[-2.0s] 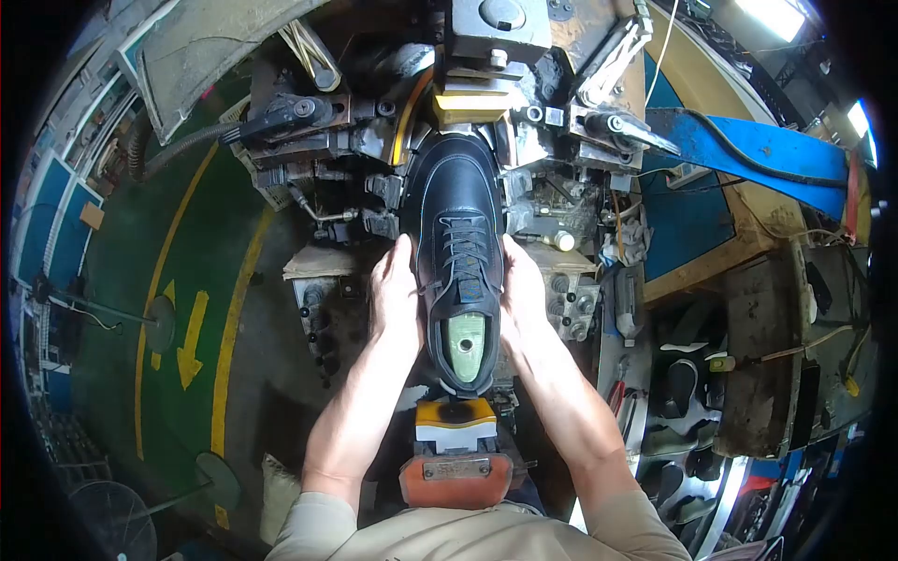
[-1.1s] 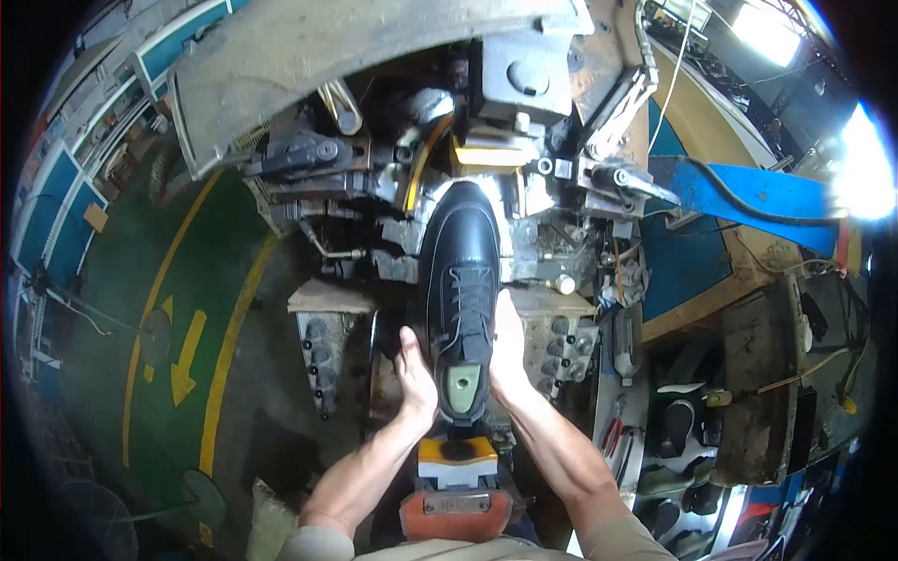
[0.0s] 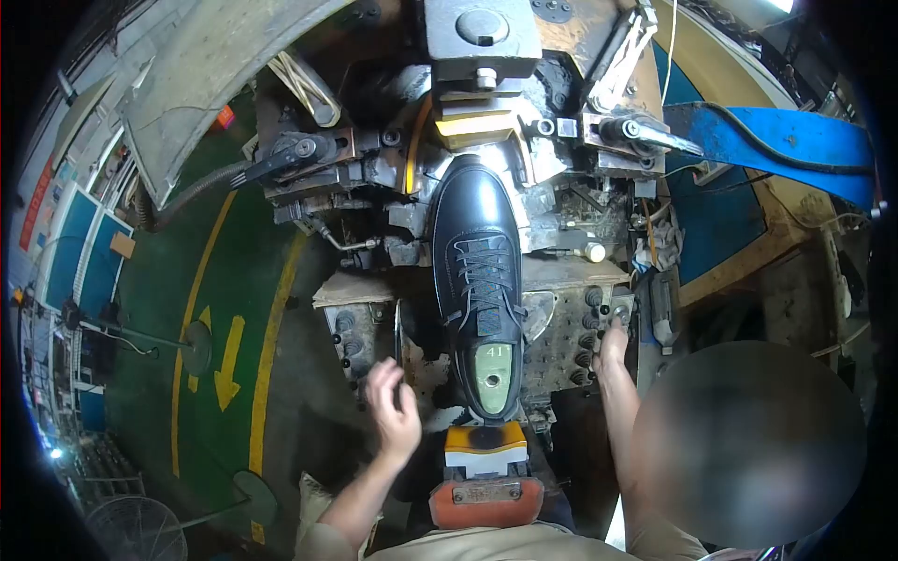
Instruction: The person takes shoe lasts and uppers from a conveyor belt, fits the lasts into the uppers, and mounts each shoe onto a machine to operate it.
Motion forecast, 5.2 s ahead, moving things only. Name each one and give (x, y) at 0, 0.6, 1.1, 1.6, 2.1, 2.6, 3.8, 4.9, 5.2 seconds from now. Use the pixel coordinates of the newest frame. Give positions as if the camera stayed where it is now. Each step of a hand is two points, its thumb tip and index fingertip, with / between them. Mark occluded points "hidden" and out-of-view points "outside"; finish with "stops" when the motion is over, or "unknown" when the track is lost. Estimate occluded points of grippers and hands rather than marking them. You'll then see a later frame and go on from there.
black shoe on green last: (478, 283) (478, 283) (478, 283) (658, 550) outside stops
black laced shoe upper: hidden hidden (717, 553) (717, 553) (717, 553) outside (672, 553) (625, 521) (617, 505)
green shoe last: hidden hidden (728, 528) (728, 528) (728, 528) (728, 528) outside outside outside
left hand: (406, 388)/(398, 372) (457, 474)/(465, 461) (438, 512)/(435, 494) (651, 551)/(650, 538) outside outside (694, 540)/(695, 549) (632, 539)/(627, 538) (648, 501)/(644, 506)
right hand: (614, 317)/(600, 317) (619, 386)/(615, 382) (607, 471)/(599, 467) (673, 560)/(669, 557) outside outside outside (711, 487)/(703, 485) (706, 460)/(694, 459)

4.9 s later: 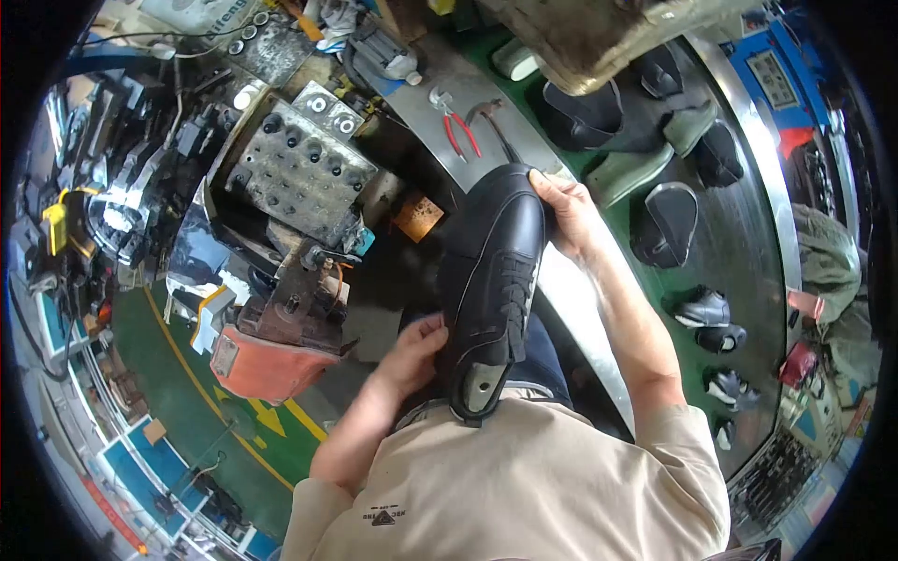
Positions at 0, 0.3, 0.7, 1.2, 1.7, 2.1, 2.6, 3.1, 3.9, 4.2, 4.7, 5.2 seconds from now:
black laced shoe upper: (494, 283) (421, 277) (205, 308) (147, 285) (138, 246) (135, 248) (130, 251) (130, 249) (127, 250) stops
green shoe last: (483, 383) (424, 393) (223, 423) (161, 359) (148, 298) (144, 298) (136, 301) stops
left hand: (442, 319)/(464, 315) (363, 268)/(390, 272) (164, 328)/(179, 322) (123, 310)/(128, 293) (119, 268)/(126, 254) (117, 268)/(125, 255) (116, 271)/(123, 255) (127, 268)/(131, 254) (147, 296)/(150, 285) (187, 329)/(186, 324) (192, 334)/(180, 331) (281, 342)/(290, 332)
right hand: (536, 175)/(521, 179) (414, 155)/(405, 166) (137, 204)/(147, 210) (123, 241)/(130, 254) (129, 210)/(129, 221) (130, 207)/(129, 220) (129, 209)/(128, 224) (134, 216)/(132, 224) (139, 221)/(146, 231) (235, 129)/(248, 115) (294, 123)/(304, 118) (356, 206)/(362, 200)

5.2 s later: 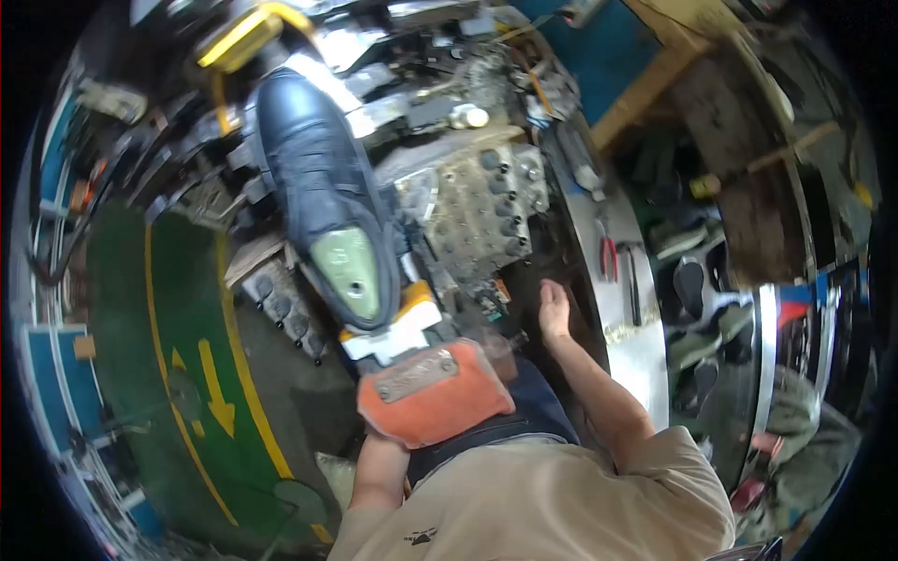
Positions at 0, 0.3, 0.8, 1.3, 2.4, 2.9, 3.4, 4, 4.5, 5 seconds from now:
black laced shoe upper: (320, 189) (320, 189) (633, 412) (746, 422) (707, 432) (707, 432) (707, 432) (707, 432) (707, 432) hidden
green shoe last: (347, 271) (347, 271) (686, 411) (769, 422) hidden hidden hidden hidden hidden hidden
black laced shoe upper: (695, 384) (695, 384) (695, 384) (695, 384) (670, 382) (680, 404) (680, 403) (684, 402) (672, 401) (585, 356)
green shoe last: (692, 346) (692, 346) (692, 346) (692, 346) (715, 368) (712, 411) (662, 405) (664, 422) (651, 462) (582, 473)
left hand: (376, 374)/(384, 365) (343, 366)/(354, 355) (546, 396)/(552, 387) (720, 411)/(716, 403) (698, 391)/(698, 384) (702, 396)/(703, 392) (688, 388)/(691, 387) (684, 397)/(686, 397) (691, 384)/(683, 397) (569, 370)/(577, 382)
right hand: (545, 286)/(543, 280) (562, 337)/(554, 336) (643, 389)/(611, 388) (729, 434)/(725, 432) (737, 363)/(743, 357) (729, 415)/(723, 406) (731, 418)/(718, 406) (738, 391)/(732, 386) (730, 358)/(723, 356) (676, 256)/(646, 266)

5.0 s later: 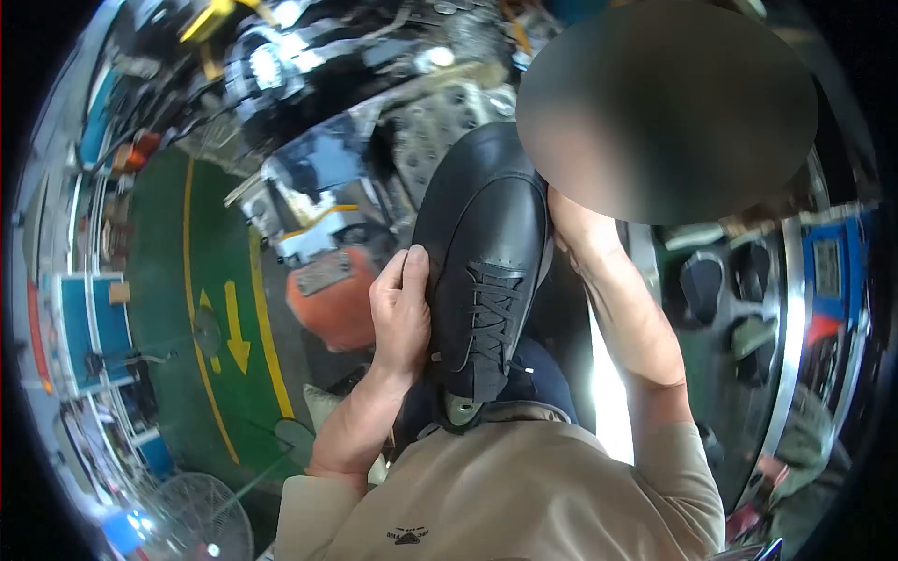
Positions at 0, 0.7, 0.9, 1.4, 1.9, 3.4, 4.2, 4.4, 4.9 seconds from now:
black laced shoe upper: (484, 264) (249, 121) (261, 104) (261, 104) (268, 105) stops
green shoe last: (462, 408) (234, 188) (252, 159) (247, 154) (251, 155) (258, 158) stops
left hand: (416, 249)/(438, 272) (226, 135)/(242, 127) (233, 117)/(250, 107) (233, 117)/(248, 111) (236, 116)/(253, 107) (236, 205)/(231, 204) (260, 233)/(246, 221) (323, 242)/(317, 229) (288, 279)/(295, 269)
right hand: (547, 117)/(516, 136) (283, 74)/(277, 88) (300, 65)/(290, 75) (299, 65)/(288, 76) (303, 68)/(287, 79) (376, 59)/(389, 59) (471, 123)/(482, 122) (478, 163)/(487, 163) (512, 249)/(505, 251)

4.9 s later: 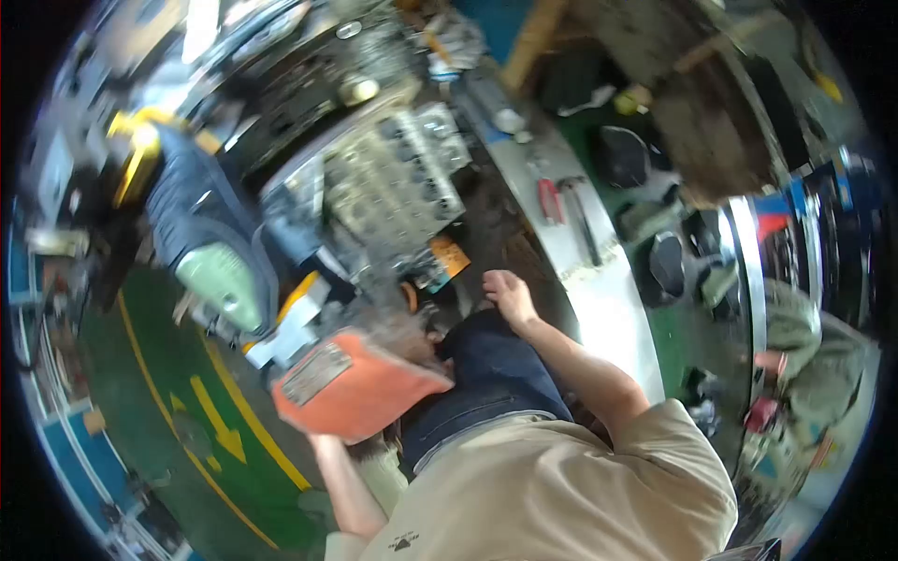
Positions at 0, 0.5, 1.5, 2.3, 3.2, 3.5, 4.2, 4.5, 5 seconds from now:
black laced shoe upper: (206, 224) (567, 375) (694, 375) (694, 375) (694, 375) (694, 375) (694, 375) (694, 375) hidden
green shoe last: (222, 283) (580, 357) (708, 375) (708, 375) (708, 375) (708, 375) (708, 375) hidden hidden
black laced shoe upper: hidden (757, 304) (767, 323) (746, 339) (725, 343) (723, 339) (703, 352) (654, 343) (355, 335)
green shoe last: hidden (717, 283) (717, 283) (719, 300) (663, 347) (660, 350) (656, 420) (620, 426) (439, 456)
left hand: (284, 386)/(284, 370) (479, 372)/(486, 363) (722, 335)/(719, 323) (723, 368)/(719, 362) (685, 327)/(688, 326) (674, 325)/(678, 323) (682, 338)/(679, 340) (619, 325)/(617, 340) (272, 351)/(300, 340)
right hand: (493, 275)/(485, 277) (624, 308)/(611, 309) (735, 322)/(733, 327) (735, 291)/(741, 291) (730, 348)/(723, 338) (736, 344)/(726, 329) (713, 302)/(704, 300) (677, 253)/(664, 264) (378, 186)/(354, 196)

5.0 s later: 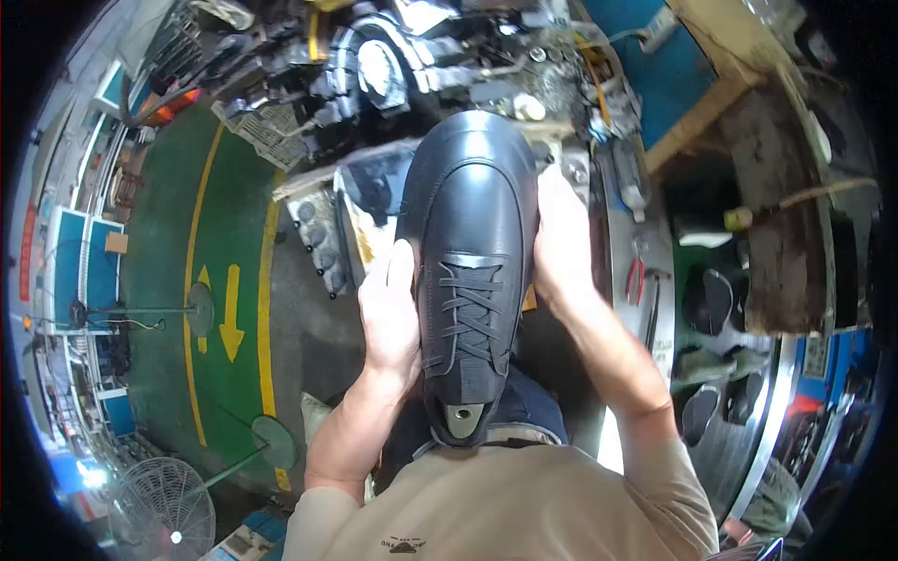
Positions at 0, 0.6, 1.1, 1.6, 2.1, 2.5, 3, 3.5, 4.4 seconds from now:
black laced shoe upper: (469, 273) (374, 121) stops
green shoe last: (463, 418) (373, 196) (378, 179) (378, 179) (383, 186) stops
left hand: (401, 243)/(429, 249) (331, 115)/(355, 115) (334, 107)/(356, 105) (336, 109)/(357, 107) (343, 123)/(362, 117) (341, 163)/(380, 159) (320, 175)/(336, 166) (318, 236)/(308, 216) (388, 314)/(384, 303)
right hand: (548, 176)/(521, 176) (430, 90)/(416, 93) (429, 85)/(418, 92) (428, 85)/(406, 90) (423, 95)/(408, 100) (427, 107)/(396, 132) (476, 128)/(467, 131) (554, 178)/(559, 177) (555, 309)/(553, 306)

